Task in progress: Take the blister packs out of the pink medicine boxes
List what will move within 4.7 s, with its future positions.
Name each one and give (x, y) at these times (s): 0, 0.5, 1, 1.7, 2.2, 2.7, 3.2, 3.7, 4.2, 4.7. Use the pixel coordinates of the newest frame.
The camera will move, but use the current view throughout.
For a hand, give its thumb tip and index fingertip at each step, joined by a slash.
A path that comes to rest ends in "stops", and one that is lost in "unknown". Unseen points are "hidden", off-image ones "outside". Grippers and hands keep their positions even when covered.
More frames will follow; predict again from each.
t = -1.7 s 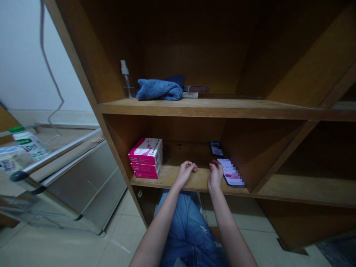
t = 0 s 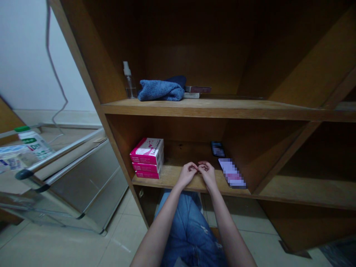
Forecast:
pink and white medicine box: (148, 150) (148, 150) (148, 150) (148, 150) (148, 150) (148, 150) (148, 150) (147, 151) (159, 155) (188, 166)
left hand: (197, 170)/(198, 170) (197, 169)/(197, 169) (199, 169)/(199, 169) (197, 167)/(197, 167) (197, 167)/(196, 167) (191, 170)/(190, 173) (142, 166)/(133, 159) (142, 164)/(133, 158) (155, 167)/(146, 159) (189, 175)/(180, 161)

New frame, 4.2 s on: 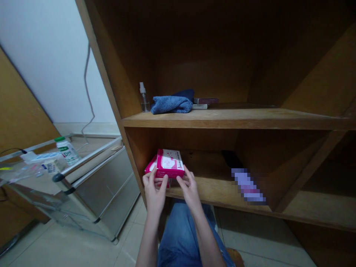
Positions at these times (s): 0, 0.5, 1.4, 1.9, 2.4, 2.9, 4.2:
pink and white medicine box: (170, 163) (198, 175) (194, 177) stops
left hand: (166, 176)/(158, 167) (199, 185)/(190, 170) (187, 184)/(180, 174) (189, 185)/(183, 175) (189, 187)/(183, 174) (189, 193)/(190, 185) (189, 196)/(181, 183)
right hand: (178, 176)/(183, 164) (209, 178)/(211, 176) (200, 185)/(203, 178) (200, 183)/(203, 177) (199, 185)/(201, 175) (199, 196)/(200, 177) (196, 188)/(194, 183)

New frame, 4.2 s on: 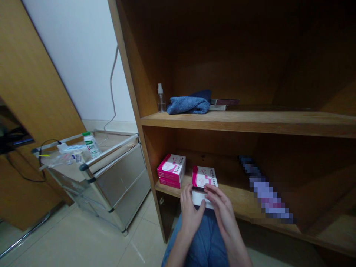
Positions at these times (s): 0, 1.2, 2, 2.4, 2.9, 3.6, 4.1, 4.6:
blister tray of dark vials: hidden hidden hidden hidden (207, 200) (206, 203) (213, 216) (241, 199)
left hand: (201, 200)/(193, 185) (200, 185)/(195, 174) (197, 193)/(187, 171) (194, 190)/(188, 172) (196, 182)/(192, 172) (195, 178)/(192, 172) (196, 176)/(193, 172) (197, 176)/(193, 168)
right hand: (209, 192)/(207, 186) (209, 199)/(210, 194) (206, 199)/(208, 194) (207, 198)/(207, 194) (205, 198)/(209, 196) (206, 205)/(212, 201) (218, 226)/(221, 219) (240, 209)/(244, 203)

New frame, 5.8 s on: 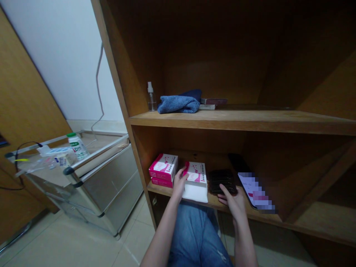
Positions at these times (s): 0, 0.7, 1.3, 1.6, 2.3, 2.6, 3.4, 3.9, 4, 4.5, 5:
right hand: (219, 184)/(229, 182) (221, 186)/(233, 182) (188, 200)/(191, 186) (186, 196)/(190, 182) (186, 193)/(193, 181) (185, 192)/(190, 181) (190, 199)/(192, 187) (191, 197)/(195, 182) (191, 196)/(195, 182) (193, 195)/(196, 183) (193, 196)/(194, 188)

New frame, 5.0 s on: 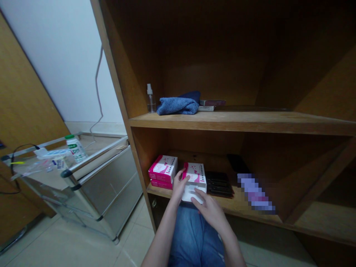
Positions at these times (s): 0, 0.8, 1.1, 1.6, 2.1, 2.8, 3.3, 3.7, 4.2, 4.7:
pink and white medicine box: (163, 168) (163, 168) (163, 168) (163, 168) (163, 168) (163, 168) (163, 168) (165, 168) (165, 168) (172, 169)
white paper leaflet: (194, 191) (229, 181) (235, 182) (235, 184) (235, 186) stops
left hand: (189, 176)/(185, 168) (189, 176)/(185, 168) (189, 176)/(185, 168) (189, 176)/(185, 168) (188, 176)/(185, 168) (187, 173)/(187, 167) (176, 174)/(178, 170) (159, 173)/(154, 165) (156, 174)/(149, 169) (165, 178)/(159, 170)
right hand: (193, 197)/(194, 190) (248, 199)/(244, 194) (243, 196)/(242, 195) (244, 195)/(245, 195) (241, 196)/(240, 194) (212, 188)/(212, 186) (191, 178)/(191, 174) (175, 183)/(178, 172) (172, 188)/(177, 174) (181, 186)/(185, 172)

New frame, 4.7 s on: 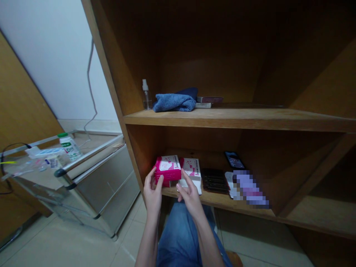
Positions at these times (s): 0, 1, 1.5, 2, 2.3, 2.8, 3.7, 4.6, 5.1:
pink and white medicine box: (169, 167) (191, 162) stops
left hand: (161, 176)/(156, 168) (185, 172)/(182, 163) (185, 169)/(179, 163) (183, 168)/(180, 164) (182, 167)/(181, 165) (182, 171)/(179, 163) (187, 183)/(185, 174) (187, 188)/(175, 175) (187, 188)/(175, 175)
right hand: (177, 184)/(182, 169) (198, 182)/(203, 168) (197, 183)/(202, 169) (193, 185)/(196, 171) (192, 184)/(197, 170) (192, 184)/(197, 169) (186, 189)/(186, 176) (200, 185)/(202, 174) (193, 181)/(197, 172)

